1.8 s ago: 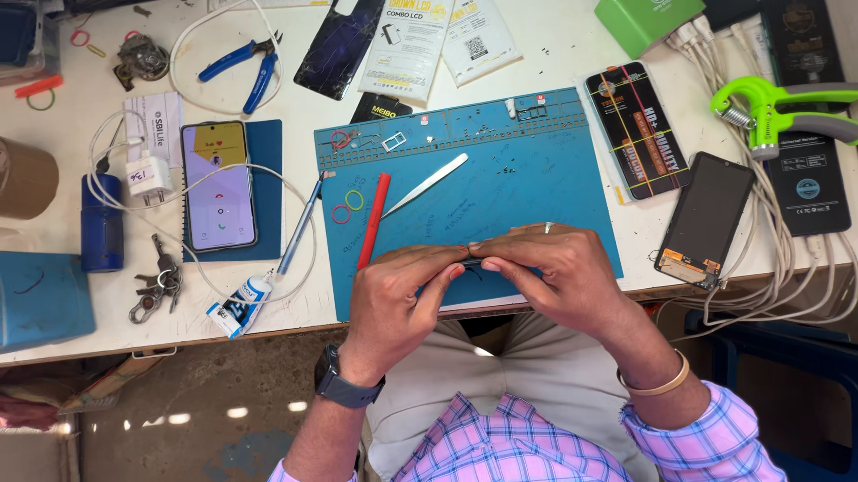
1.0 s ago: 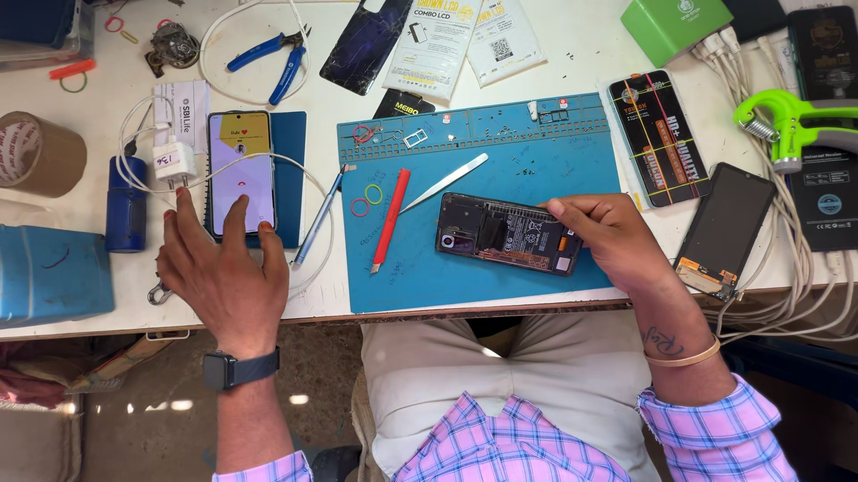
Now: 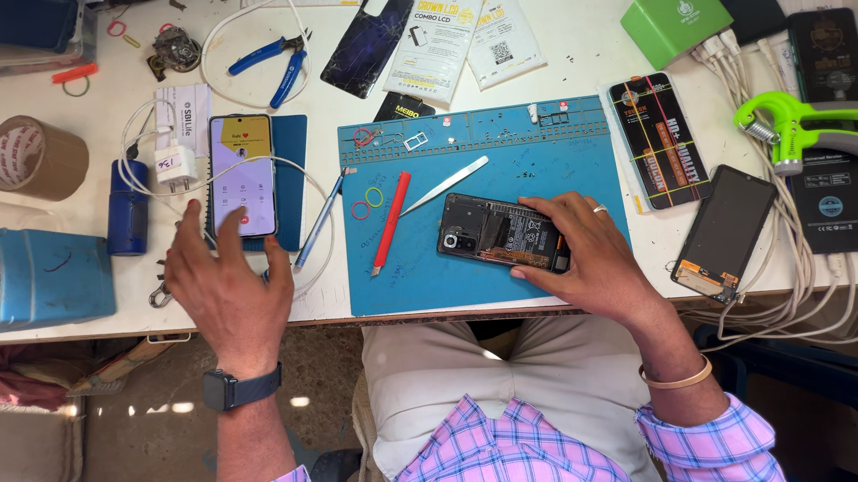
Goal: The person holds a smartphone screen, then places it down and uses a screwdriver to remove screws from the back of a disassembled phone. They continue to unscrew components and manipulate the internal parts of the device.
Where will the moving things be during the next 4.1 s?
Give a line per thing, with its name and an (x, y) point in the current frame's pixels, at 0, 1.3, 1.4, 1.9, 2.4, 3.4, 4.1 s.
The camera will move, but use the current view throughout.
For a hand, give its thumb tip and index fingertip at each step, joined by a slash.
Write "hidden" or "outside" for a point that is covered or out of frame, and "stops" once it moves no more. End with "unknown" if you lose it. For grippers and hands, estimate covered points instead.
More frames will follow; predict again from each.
smartphone with purple and yellow call screen: (243, 175) (367, 247) (360, 240) stops
left hand: (267, 246)/(239, 216) (391, 288)/(343, 266) (392, 276)/(346, 258) (450, 281)/(428, 222) (456, 276)/(451, 206) (434, 234)/(431, 232) (424, 253)/(417, 250)
right hand: (514, 276)/(523, 201) (517, 274)/(526, 200) (519, 275)/(526, 199) (523, 279)/(506, 206) (525, 274)/(525, 206) (531, 274)/(539, 212) (530, 273)/(537, 213)

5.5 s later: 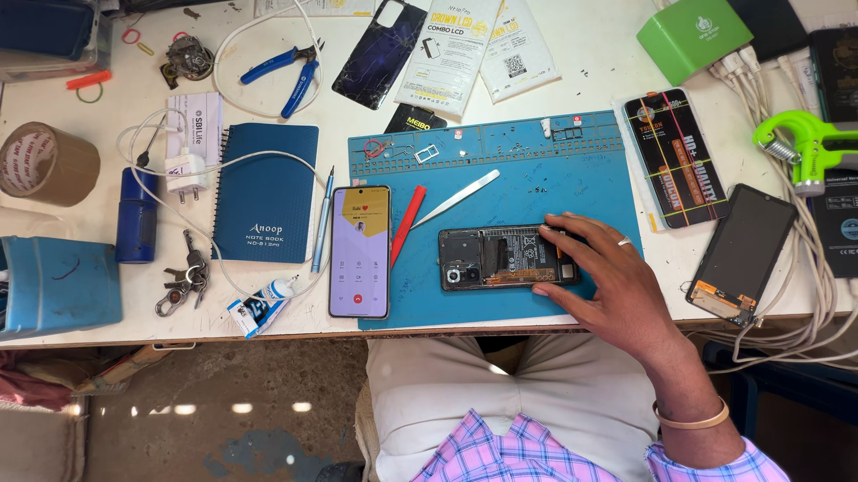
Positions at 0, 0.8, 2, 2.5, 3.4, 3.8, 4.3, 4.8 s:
light blue precision screwdriver: (323, 222) (322, 217) (411, 258) (421, 239) hidden hidden hidden hidden
left hand: (453, 318)/(458, 309) (314, 249)/(302, 252) (429, 267)/(397, 226) (435, 250)/(409, 201) (452, 234)/(472, 187) (449, 236)/(468, 193) (455, 239)/(470, 201) (419, 288)/(411, 248)
right hand: (539, 292)/(545, 231) (537, 291)/(545, 229) (490, 298)/(484, 258) (490, 298)/(484, 258) (488, 299)/(483, 258) (489, 299)/(483, 259) (520, 266)/(510, 231) (555, 195)/(558, 184)

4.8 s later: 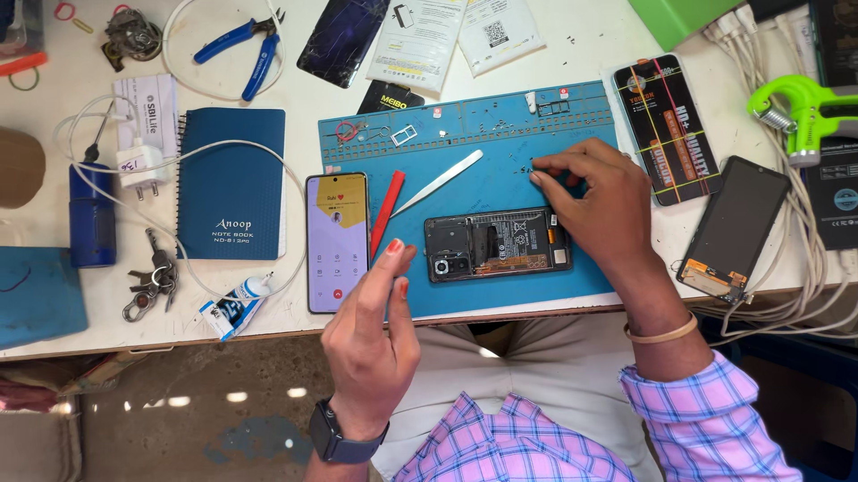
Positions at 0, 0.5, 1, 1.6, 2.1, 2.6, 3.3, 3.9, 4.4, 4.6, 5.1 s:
light blue precision screwdriver: hidden (376, 309) (429, 315) (408, 280) (398, 262) hidden hidden hidden hidden hidden (395, 277)
left hand: (397, 283)/(384, 244) (416, 304)/(338, 276) (454, 317)/(363, 295) (419, 284)/(341, 239) (414, 267)/(376, 237) (439, 265)/(438, 231) (425, 247)/(436, 201) (437, 245)/(445, 214) (444, 253)/(455, 227) (440, 259)/(467, 228) (405, 278)/(388, 243)
right hand: (536, 176)/(538, 164) (539, 246)/(545, 242) (528, 273)/(518, 247) (500, 288)/(527, 264) (479, 274)/(480, 232) (479, 275)/(482, 233) (476, 282)/(480, 231) (475, 284)/(480, 232) (475, 284)/(482, 232) (477, 285)/(483, 230) (548, 168)/(548, 155)

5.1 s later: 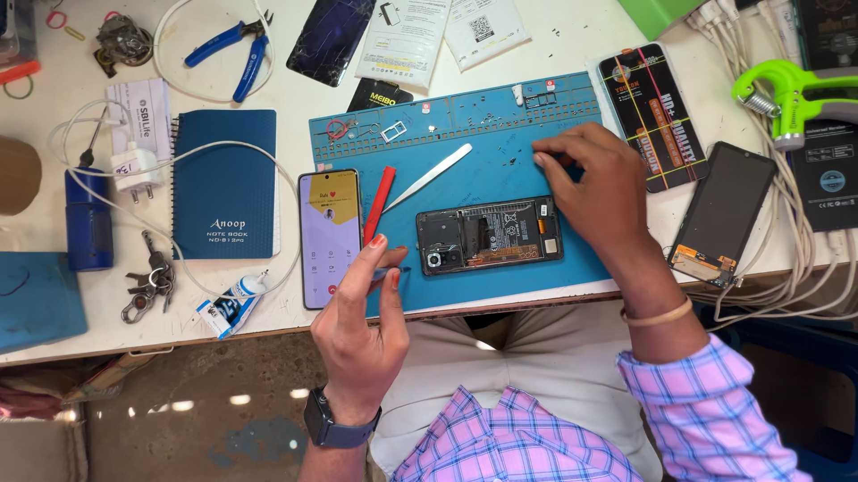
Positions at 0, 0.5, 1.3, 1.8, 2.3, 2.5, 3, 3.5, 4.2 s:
light blue precision screwdriver: (385, 273) (382, 276) (411, 304) (420, 315) (391, 271) (395, 246) (432, 230) hidden hidden
left hand: (395, 274)/(375, 240) (398, 281)/(374, 249) (440, 303)/(349, 284) (449, 303)/(370, 292) (408, 274)/(313, 241) (427, 251)/(348, 217) (448, 239)/(413, 197) (471, 231)/(483, 192) (464, 224)/(484, 178)
right hand: (538, 160)/(537, 146) (524, 164)/(534, 160) (505, 268)/(508, 263) (502, 271)/(510, 267) (476, 283)/(494, 251) (484, 250)/(484, 238) stops

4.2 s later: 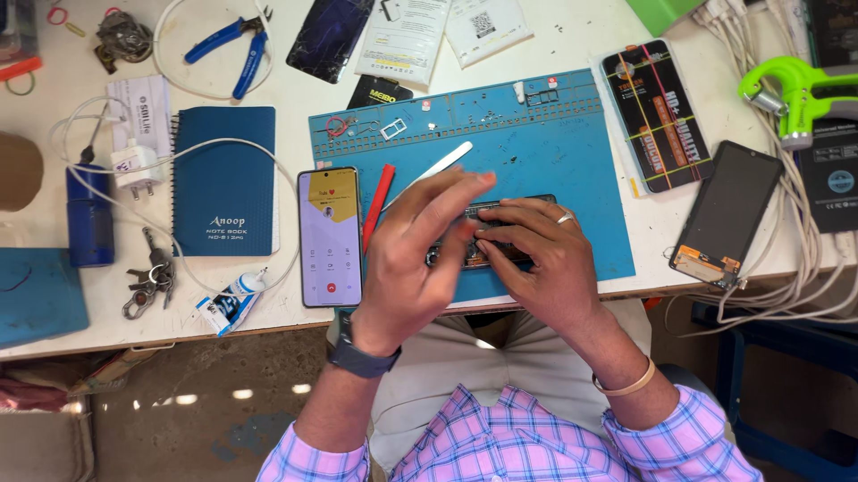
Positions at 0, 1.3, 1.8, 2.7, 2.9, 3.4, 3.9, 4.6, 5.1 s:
light blue precision screwdriver: hidden hidden hidden hidden hidden hidden (353, 248) (474, 209) (502, 204)
left hand: (459, 222)/(477, 177) (456, 234)/(473, 192) (463, 230)/(489, 188) (458, 231)/(484, 186) (460, 231)/(477, 191) (449, 229)/(442, 189) (363, 246)/(291, 214) (498, 222)/(436, 158) (518, 214)/(472, 144)
right hand: (484, 245)/(484, 233) (482, 246)/(482, 236) (481, 248)/(482, 233) (480, 247)/(481, 235) (482, 247)/(482, 235) (483, 245)/(482, 234) (482, 245)/(481, 233) (537, 263)/(568, 172) (536, 271)/(571, 170)

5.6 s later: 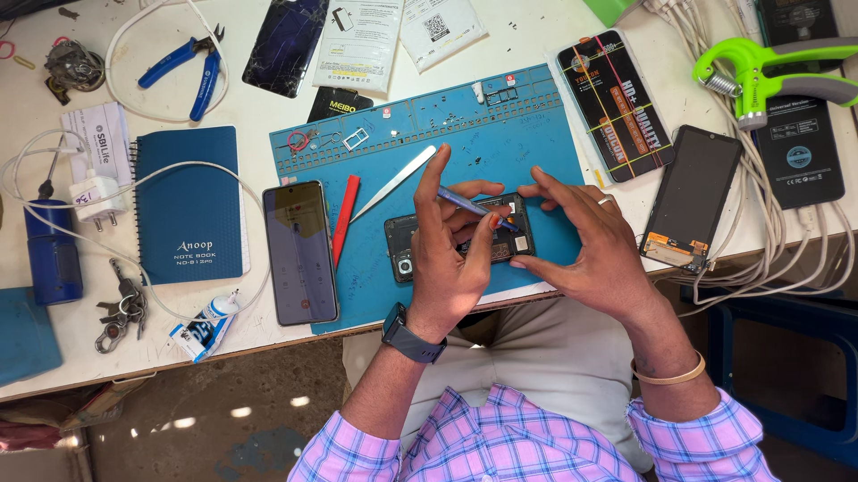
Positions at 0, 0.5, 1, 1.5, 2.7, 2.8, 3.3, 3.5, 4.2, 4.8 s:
light blue precision screwdriver: (476, 209) hidden hidden hidden (334, 262) (340, 262) (350, 266) (354, 267) (373, 273) (396, 272)
left hand: (492, 218)/(444, 153) (527, 252)/(566, 214) (546, 241)/(610, 189) (546, 233)/(602, 191) (344, 260)/(312, 225) (349, 261)/(317, 226) (356, 265)/(329, 227) (360, 271)/(329, 240) (405, 266)/(290, 266) (424, 263)/(319, 256)
right hand: (513, 270)/(534, 169) (524, 260)/(535, 171) (530, 264)/(534, 189) (531, 265)/(535, 185) (501, 177)/(500, 163) (493, 170)/(493, 159) (478, 166)/(484, 161) (497, 160)/(501, 156) (492, 213)/(496, 207) (492, 220)/(498, 219)

